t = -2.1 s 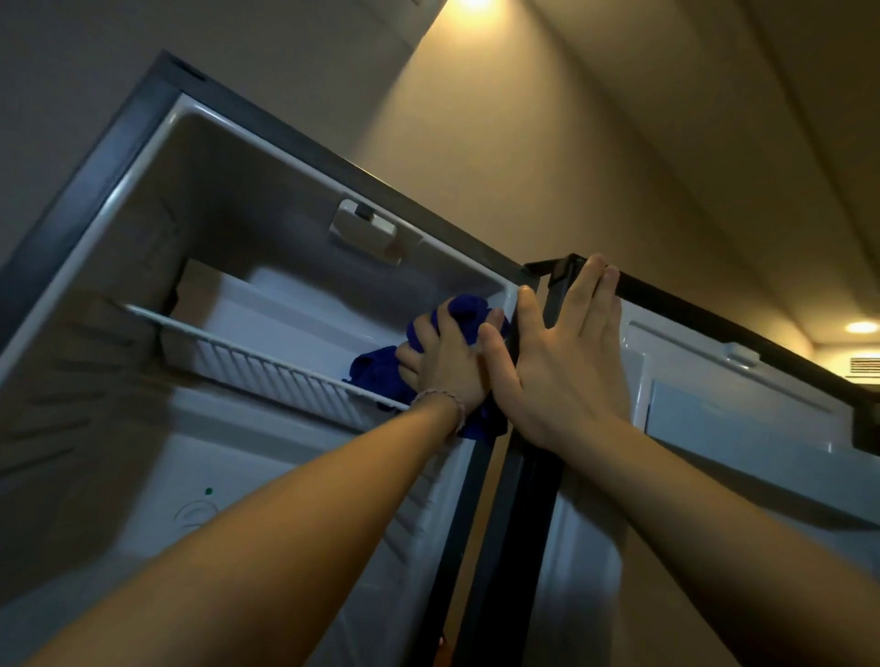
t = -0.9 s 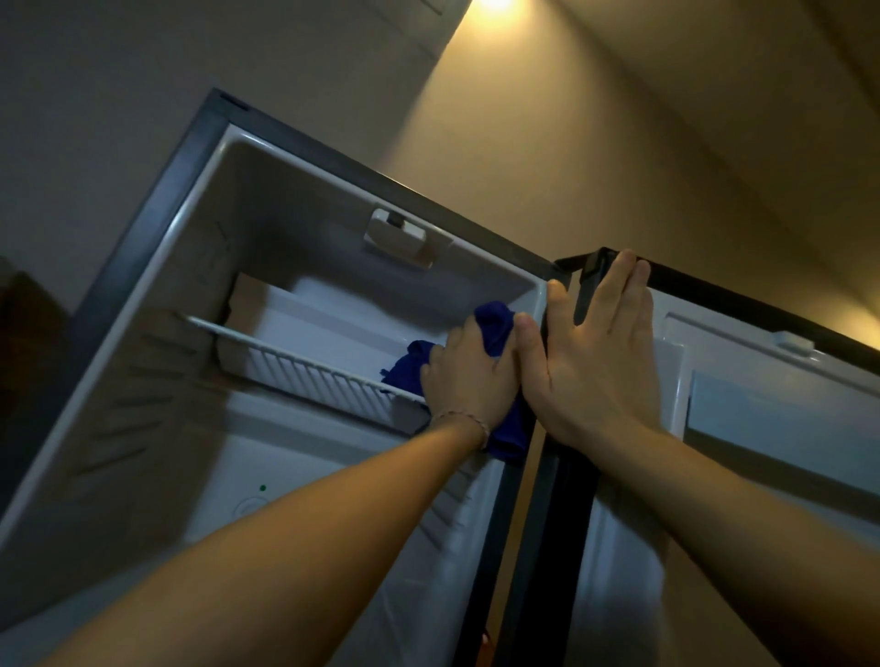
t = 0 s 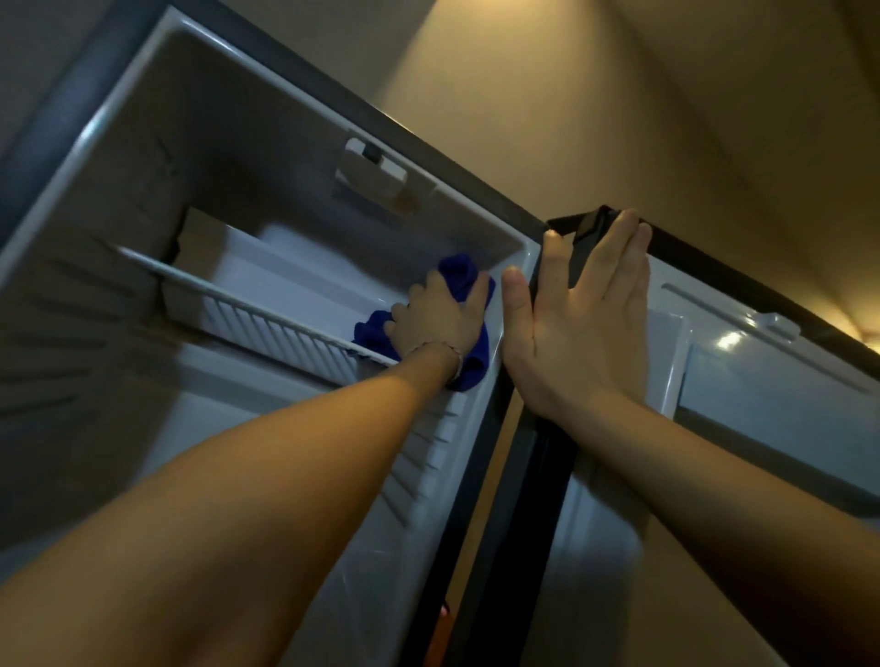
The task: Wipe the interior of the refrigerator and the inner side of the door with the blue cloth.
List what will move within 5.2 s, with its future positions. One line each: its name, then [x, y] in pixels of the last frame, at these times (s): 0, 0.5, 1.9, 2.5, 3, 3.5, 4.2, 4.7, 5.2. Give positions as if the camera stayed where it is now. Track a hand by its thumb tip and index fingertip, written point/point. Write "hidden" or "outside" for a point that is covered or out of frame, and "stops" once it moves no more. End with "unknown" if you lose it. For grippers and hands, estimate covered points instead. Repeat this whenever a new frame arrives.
blue cloth: [429, 325] [445, 348] [437, 359] [419, 391] [372, 426] [343, 499] [347, 449] [367, 465] [353, 427]
mini fridge door: [715, 481] [709, 479] [703, 514] [723, 538] [727, 538] [741, 549] [717, 542] [703, 547] [684, 515]
left hand: [478, 279]/[443, 289] [512, 314]/[488, 322] [507, 338]/[483, 335] [472, 379]/[449, 402] [397, 435]/[379, 458] [390, 457]/[369, 480] [397, 412]/[360, 434] [436, 424]/[403, 472] [412, 389]/[400, 429]
right hand: [517, 270]/[561, 226] [527, 265]/[565, 224] [530, 275]/[565, 240] [530, 283]/[577, 241] [486, 384]/[521, 310] [459, 583]/[474, 480] [453, 597]/[490, 485] [450, 610]/[478, 476] [446, 582]/[503, 491]

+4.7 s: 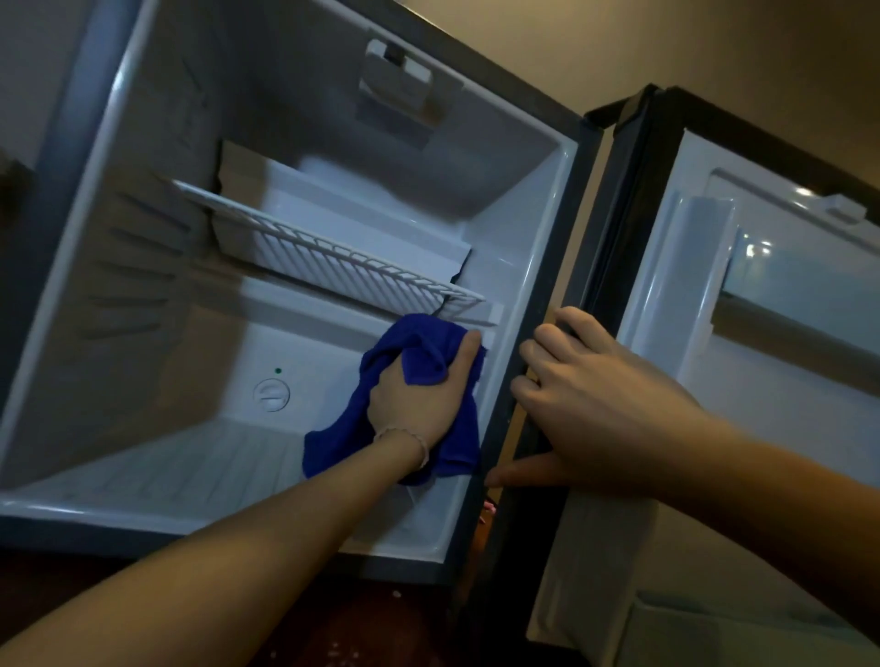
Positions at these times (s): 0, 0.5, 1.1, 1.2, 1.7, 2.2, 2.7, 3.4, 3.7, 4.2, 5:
blue cloth: [410, 374] [395, 345] [400, 352] [404, 357] [404, 351] [378, 399] [388, 413] [387, 428] [391, 432] [372, 397] [383, 406]
mini fridge door: [749, 426] [731, 399] [746, 412] [746, 420] [734, 418] [734, 409] [740, 417] [731, 408] [726, 408] [745, 409] [728, 407]
left hand: [473, 333]/[444, 381] [449, 306]/[440, 345] [457, 310]/[445, 353] [467, 313]/[452, 359] [458, 310]/[451, 347] [418, 360]/[410, 393] [458, 368]/[438, 414] [432, 377]/[407, 412] [460, 368]/[445, 424] [417, 340]/[414, 354] [484, 346]/[454, 382]
right hand: [489, 484]/[516, 378] [485, 464]/[542, 392] [482, 478]/[522, 382] [483, 481]/[519, 378] [485, 482]/[527, 383] [484, 482]/[534, 384] [482, 483]/[530, 382] [481, 480]/[531, 384] [480, 479]/[531, 384] [483, 477]/[526, 379] [480, 478]/[518, 377]

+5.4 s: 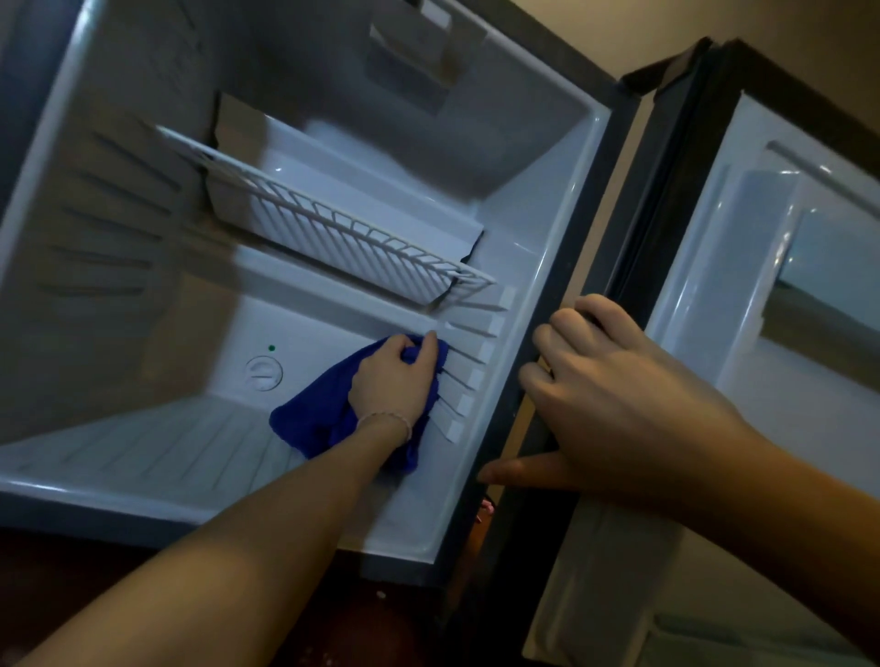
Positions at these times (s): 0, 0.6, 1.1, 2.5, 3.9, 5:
blue cloth: [360, 399] [376, 456] [366, 443] [399, 417] [396, 499] [256, 493]
mini fridge door: [763, 399] [772, 417] [746, 418] [761, 407] [879, 453] [837, 437]
left hand: [428, 332]/[415, 373] [438, 385]/[422, 432] [428, 384]/[419, 414] [476, 351]/[458, 376] [487, 452]/[456, 465] [181, 458]/[174, 464]
right hand: [481, 475]/[544, 382] [476, 477]/[551, 383] [475, 481]/[542, 380] [478, 475]/[544, 377] [482, 477]/[546, 375] [200, 508]/[293, 432]

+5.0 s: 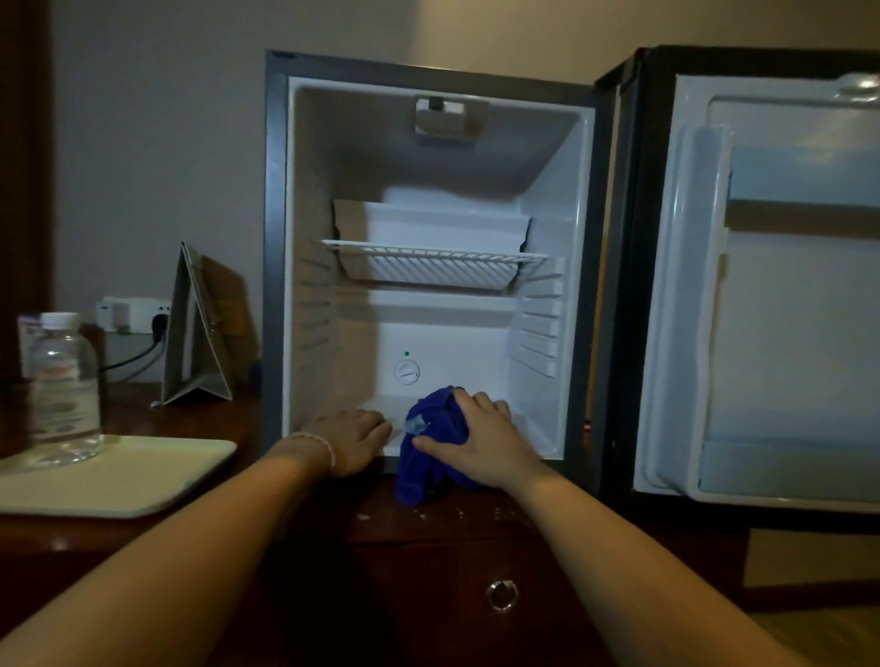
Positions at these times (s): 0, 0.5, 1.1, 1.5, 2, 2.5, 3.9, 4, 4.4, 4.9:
blue cloth: [437, 433] [531, 431] [804, 354] [714, 369] [716, 348] [697, 357] [706, 349] [697, 348] [699, 355] [707, 296]
mini fridge door: [777, 289] [777, 289] [777, 289] [777, 289] [785, 275] [775, 284] [755, 277] stops
left hand: [388, 427]/[382, 434] [418, 416]/[401, 422] [625, 298]/[592, 300] [607, 312]/[616, 329] [615, 313]/[615, 335] [616, 315]/[611, 333] [618, 317]/[601, 330] [618, 317]/[601, 330] [617, 318]/[599, 331] [618, 318]/[605, 335]
right hand: [414, 442]/[444, 397] [515, 433]/[548, 405] [790, 364]/[847, 298] [665, 387]/[714, 325] [665, 332]/[805, 264] [656, 350]/[702, 299] [653, 331]/[743, 266] [654, 304]/[736, 264] [672, 331]/[722, 290] [677, 279]/[720, 217]

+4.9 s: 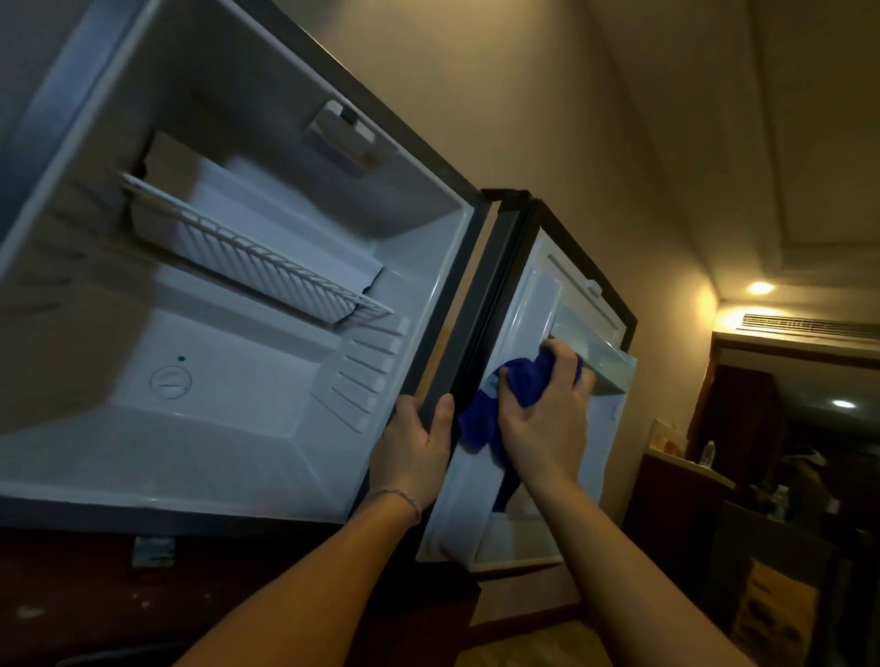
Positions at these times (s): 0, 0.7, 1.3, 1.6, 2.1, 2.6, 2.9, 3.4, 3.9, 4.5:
blue cloth: [517, 399] [488, 492] [496, 461] [515, 396] [494, 473] [507, 426] [520, 405] [547, 366] [516, 406] [560, 432]
mini fridge door: [542, 392] [536, 383] [538, 387] [533, 388] [543, 390] [547, 395] [551, 404] [534, 403] [530, 397] [572, 416]
left hand: [447, 395]/[425, 405] [448, 396]/[421, 403] [448, 397]/[422, 408] [448, 396]/[421, 409] [449, 395]/[420, 405] [449, 395]/[418, 412] [455, 398]/[424, 413] [452, 400]/[424, 419] [471, 411]/[421, 414] [458, 410]/[428, 409]
right hand: [501, 378]/[541, 342] [454, 500]/[502, 443] [466, 457]/[515, 403] [494, 371]/[551, 344] [464, 462]/[517, 421] [492, 414]/[535, 388] [500, 396]/[540, 365] [546, 290]/[579, 289] [512, 371]/[541, 370] [563, 395]/[591, 368]

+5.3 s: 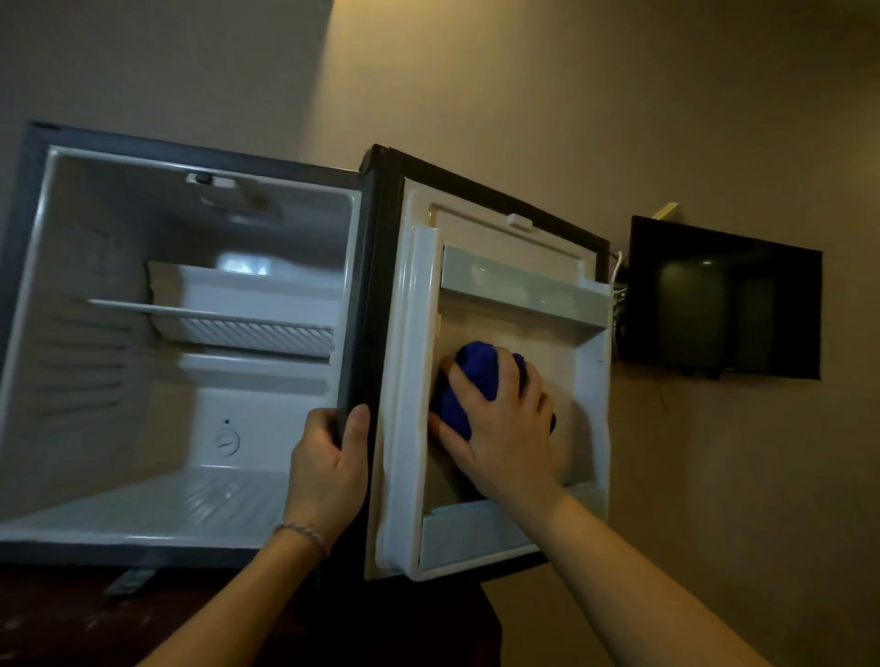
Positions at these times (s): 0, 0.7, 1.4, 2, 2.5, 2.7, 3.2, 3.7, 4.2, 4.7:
blue cloth: [481, 385] [479, 395] [498, 425] [502, 386] [495, 399] [485, 393] [560, 392] [496, 382] [548, 394] [535, 381]
mini fridge door: [498, 374] [495, 369] [529, 379] [530, 382] [526, 384] [535, 389] [519, 379] [522, 382] [518, 379] [512, 377]
left hand: [362, 405]/[358, 418] [384, 358]/[363, 384] [363, 351]/[378, 394] [367, 351]/[382, 391] [370, 348]/[376, 395] [366, 351]/[377, 395] [366, 352]/[373, 401] [369, 353]/[378, 392] stops
right hand: [434, 416]/[457, 365] [433, 411]/[454, 366] [446, 433]/[450, 374] [420, 435]/[439, 352] [443, 383]/[452, 334] [432, 372]/[441, 324] [512, 365]/[538, 323] [441, 365]/[458, 318] [498, 364]/[524, 326] [489, 362]/[510, 317]

